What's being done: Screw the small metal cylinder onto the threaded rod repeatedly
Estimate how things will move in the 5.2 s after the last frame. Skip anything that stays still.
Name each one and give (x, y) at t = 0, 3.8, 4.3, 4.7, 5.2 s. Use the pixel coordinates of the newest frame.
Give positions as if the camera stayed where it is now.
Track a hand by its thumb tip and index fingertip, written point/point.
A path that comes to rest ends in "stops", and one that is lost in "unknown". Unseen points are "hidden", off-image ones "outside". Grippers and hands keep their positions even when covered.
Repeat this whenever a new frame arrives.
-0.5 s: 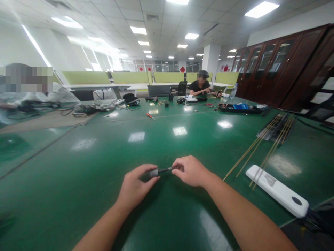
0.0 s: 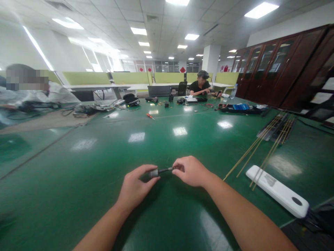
right hand: (174, 172)/(173, 170) (166, 199)/(161, 189) (166, 199)/(161, 190) (168, 195)/(163, 187) (174, 172)/(169, 158)

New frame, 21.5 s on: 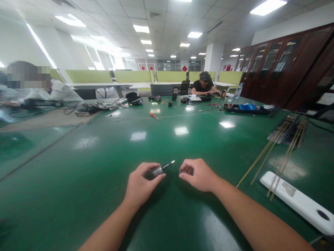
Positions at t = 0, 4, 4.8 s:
small metal cylinder with black threaded rod: (160, 169) (136, 177) (170, 182)
left hand: (163, 174)/(159, 167) (151, 181)/(145, 171) (170, 185)/(169, 178)
right hand: (180, 176)/(181, 175) (176, 184)/(173, 177) (177, 190)/(174, 180)

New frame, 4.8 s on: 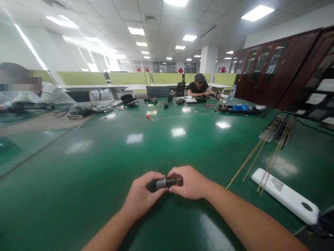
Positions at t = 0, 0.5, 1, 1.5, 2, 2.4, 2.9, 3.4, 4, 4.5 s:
right hand: (171, 191)/(168, 180) (170, 189)/(168, 185) (170, 186)/(168, 184) (170, 185)/(168, 184) stops

